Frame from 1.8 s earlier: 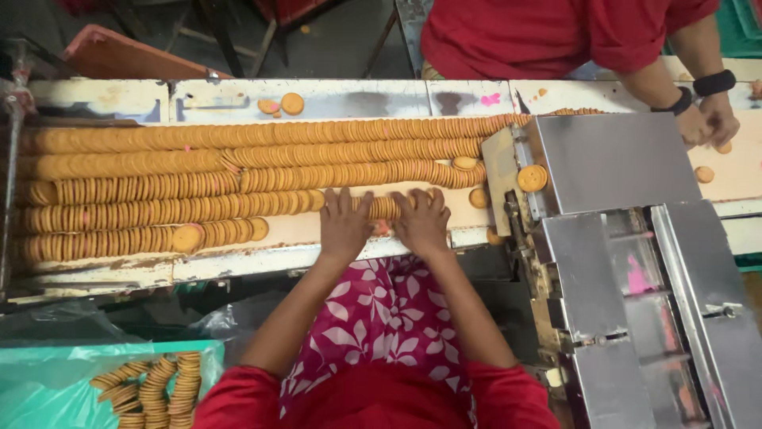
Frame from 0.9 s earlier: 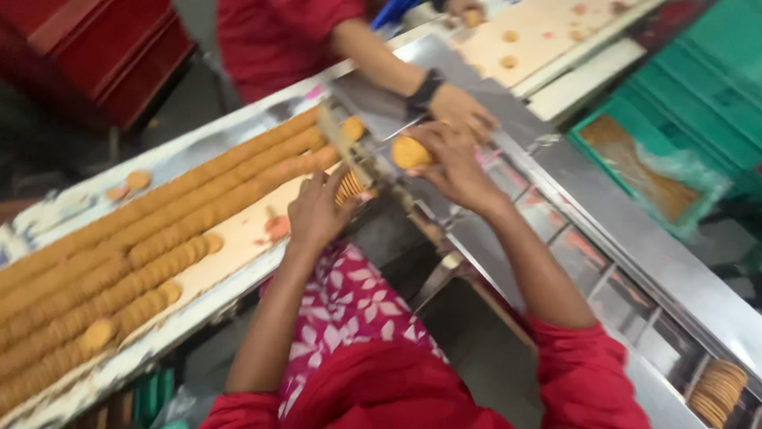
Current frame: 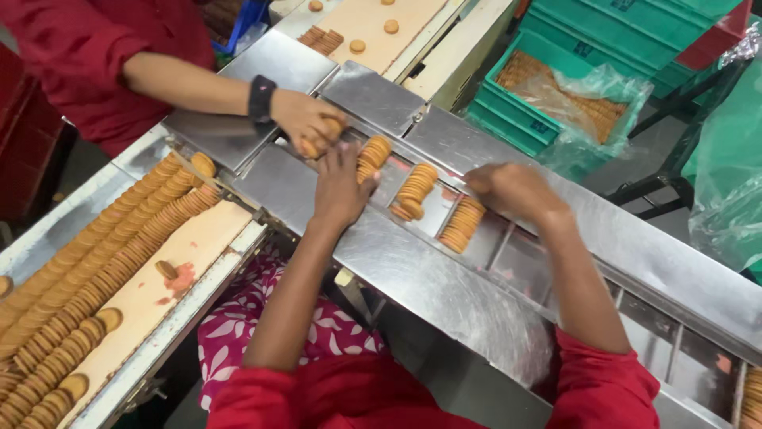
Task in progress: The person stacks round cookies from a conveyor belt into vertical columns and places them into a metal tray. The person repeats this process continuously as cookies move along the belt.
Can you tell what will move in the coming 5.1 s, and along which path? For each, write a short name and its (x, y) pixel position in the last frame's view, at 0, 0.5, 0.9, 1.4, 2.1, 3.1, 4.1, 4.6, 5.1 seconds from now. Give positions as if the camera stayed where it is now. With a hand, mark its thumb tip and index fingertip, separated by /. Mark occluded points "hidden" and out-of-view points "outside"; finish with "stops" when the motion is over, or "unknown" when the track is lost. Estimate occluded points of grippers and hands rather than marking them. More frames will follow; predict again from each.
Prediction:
stack of round cookies: (371, 158) (329, 237) (329, 237) hidden hidden hidden hidden hidden hidden
stack of round cookies: hidden hidden (163, 212) (167, 208) (160, 207) (116, 188) (575, 305) (578, 275) hidden
stack of round cookies: hidden hidden (103, 265) (102, 262) (152, 243) (166, 209) (428, 193) (440, 191) (440, 191)
left hand: (376, 177)/(353, 146) (210, 262)/(233, 238) (132, 301)/(107, 291) (108, 276)/(87, 261) (147, 255)/(121, 237) (155, 215)/(125, 197) (426, 232)/(408, 196) (227, 322)/(213, 296) (171, 313)/(161, 299)
right hand: (482, 190)/(467, 180) (219, 281)/(198, 271) (171, 269)/(156, 252) (196, 215)/(178, 199) (183, 222)/(169, 192) (156, 210)/(134, 170) (602, 301)/(583, 279) (577, 244)/(587, 247) (549, 241)/(559, 241)

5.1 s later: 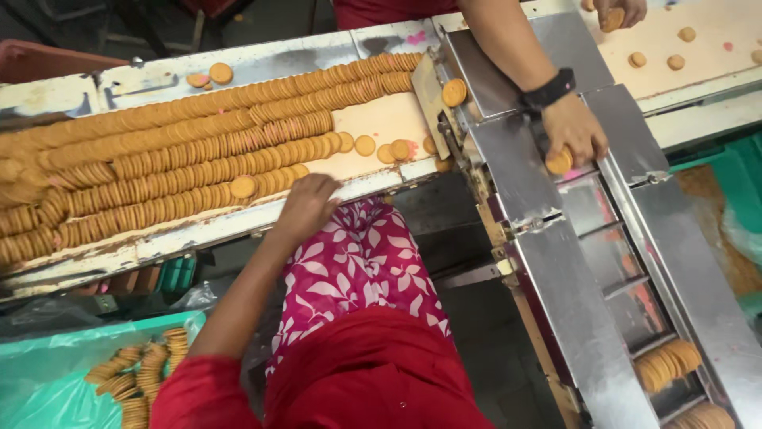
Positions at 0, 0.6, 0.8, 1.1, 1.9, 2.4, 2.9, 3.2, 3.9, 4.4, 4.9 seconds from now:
stack of round cookies: hidden hidden hidden hidden hidden (273, 162) (303, 170) (313, 170) (561, 126) (685, 269) (739, 365)
stack of round cookies: hidden hidden hidden hidden (202, 183) (192, 185) (251, 191) (258, 187) (434, 152) (634, 189) (603, 183)
left hand: (339, 203)/(339, 186) (397, 153)/(389, 141) (402, 156)/(395, 143) (405, 202)/(412, 194) (326, 176)/(331, 155) (216, 201)/(209, 168) (288, 207)/(266, 178) (292, 197)/(276, 171) (429, 173)/(429, 133) (597, 203)/(603, 164) (563, 196)/(582, 152)
right hand: (708, 392)/(713, 397) (705, 410)/(715, 413) (672, 387)/(683, 390) (658, 340)/(676, 347) (360, 174)/(360, 158) (292, 193)/(296, 159) (303, 199)/(299, 166) (305, 199)/(302, 166) (502, 149)/(520, 108) (597, 270)/(587, 235) (684, 295)/(696, 263)

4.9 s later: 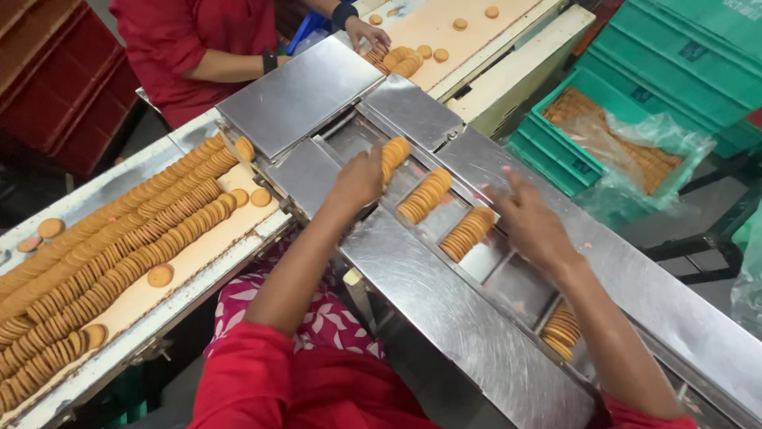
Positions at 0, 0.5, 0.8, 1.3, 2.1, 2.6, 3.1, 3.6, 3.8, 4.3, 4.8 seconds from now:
stack of round cookies: (391, 158) (384, 223) (384, 223) (384, 223) hidden hidden hidden hidden hidden hidden hidden
stack of round cookies: hidden hidden hidden hidden (197, 202) (215, 217) (196, 110) (460, 247) (528, 309) stops
stack of round cookies: hidden hidden hidden hidden (171, 225) (184, 239) (203, 179) (400, 167) (417, 158) (427, 233) (427, 233)
left hand: (387, 182)/(377, 140) (303, 234)/(265, 197) (234, 230)/(210, 205) (253, 210)/(244, 192) (226, 241)/(210, 215) (239, 237)/(225, 217) (260, 189)/(243, 156) (409, 175)/(398, 156) (423, 172)/(407, 143) (336, 251)/(333, 223) (217, 301)/(213, 284)
right hand: (498, 213)/(488, 182) (293, 215)/(284, 204) (247, 214)/(240, 202) (267, 227)/(262, 213) (243, 233)/(230, 206) (249, 236)/(239, 213) (286, 137)/(284, 94) (441, 225)/(429, 194) (514, 232)/(520, 221) (584, 303)/(591, 296) (531, 317)/(536, 305)

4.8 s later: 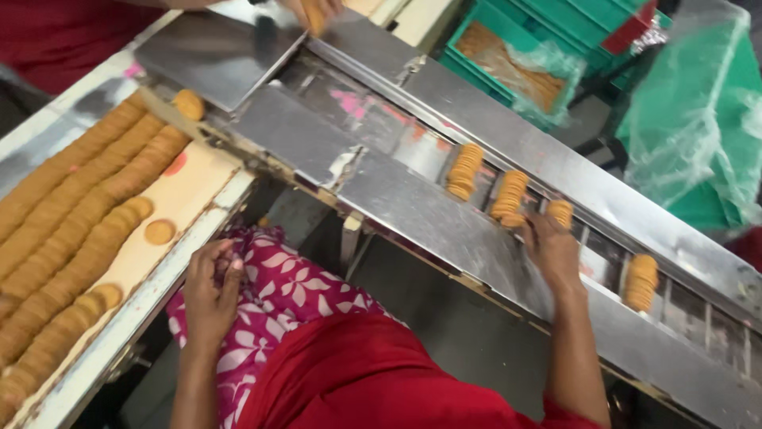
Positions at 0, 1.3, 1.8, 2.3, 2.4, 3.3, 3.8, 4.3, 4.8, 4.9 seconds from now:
stack of round cookies: hidden (99, 209) (114, 198) (204, 50) (326, 56) (545, 165) (545, 165) hidden hidden hidden
stack of round cookies: hidden (101, 254) (117, 243) (205, 143) (267, 132) (402, 109) (447, 150) (462, 154) hidden hidden
stack of round cookies: hidden hidden hidden hidden hidden hidden hidden hidden (175, 247) (165, 260)
stack of round cookies: hidden hidden hidden hidden hidden hidden hidden hidden (104, 286) (78, 293)
left hand: (239, 261)/(229, 245) (130, 257)/(98, 250) (153, 241)/(126, 218) (224, 162)/(193, 129) (281, 149)/(258, 111) (415, 115)/(392, 96) (264, 226)/(249, 203) (181, 265)/(162, 248) (178, 265)/(160, 238) (144, 298)/(111, 275)
right hand: (526, 229)/(529, 218) (170, 234)/(143, 207) (170, 234)/(146, 209) (272, 96)/(265, 50) (351, 98)/(346, 52) (490, 144)/(475, 109) (469, 153)/(463, 139) (450, 157)/(458, 143) (192, 236)/(180, 224) (181, 263)/(162, 234)

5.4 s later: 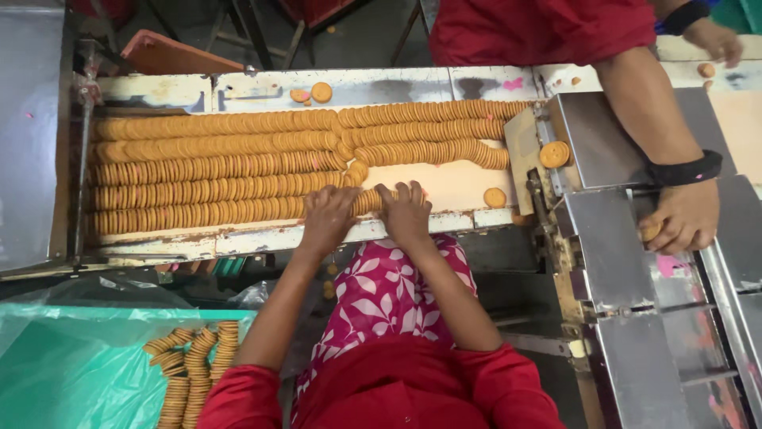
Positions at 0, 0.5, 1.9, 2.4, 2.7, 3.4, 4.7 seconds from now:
stack of round cookies: (395, 199) (471, 203) outside hidden hidden hidden hidden
stack of round cookies: (343, 204) (437, 207) outside outside hidden hidden hidden
short stack of round cookies: hidden hidden outside (457, 258) (361, 263) (326, 276) (707, 335)
left hand: (358, 224)/(358, 190) (416, 209)/(430, 184) (509, 203)/(503, 193) (442, 233)/(463, 236) (341, 243)/(367, 243) (321, 263)/(332, 257) (678, 382)/(710, 336)
right hand: (375, 216)/(378, 187) (464, 218)/(473, 187) outside (475, 249)/(468, 238) (396, 220)/(395, 202) (370, 217)/(370, 188) outside/(758, 315)

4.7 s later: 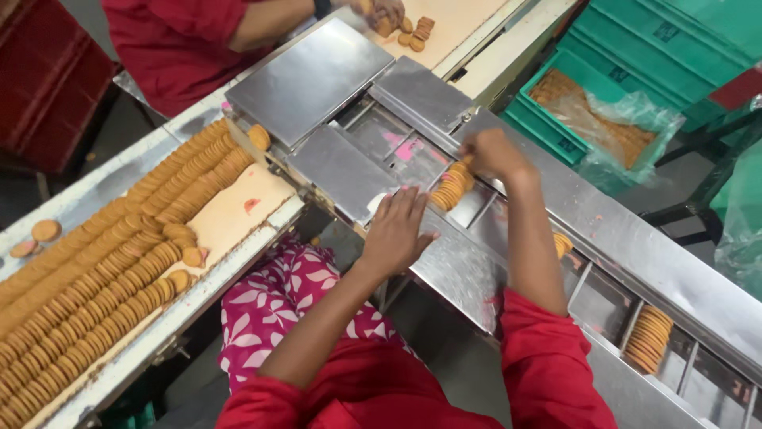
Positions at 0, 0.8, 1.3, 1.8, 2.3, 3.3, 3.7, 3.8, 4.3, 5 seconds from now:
stack of round cookies: hidden hidden (122, 284) (162, 262) (159, 259) (162, 268) (160, 266) (170, 240) (457, 164) (474, 203)
stack of round cookies: hidden hidden (65, 336) (123, 302) (127, 298) (134, 303) (144, 301) (144, 298) (274, 205) (140, 280)
left hand: (435, 235)/(422, 191) (194, 276)/(187, 254) (86, 343)/(68, 321) (155, 306)/(115, 290) (161, 296)/(120, 283) (168, 296)/(131, 280) (170, 301)/(142, 283) (169, 299)/(142, 280) (288, 213)/(269, 184) (153, 283)/(126, 266)
right hand: (471, 158)/(462, 150) (210, 254)/(202, 251) (174, 271)/(151, 258) (198, 260)/(167, 248) (193, 244)/(170, 238) (169, 293)/(139, 271) (178, 276)/(156, 249) (188, 247)/(172, 216) (470, 182)/(449, 150) (262, 195)/(257, 185)

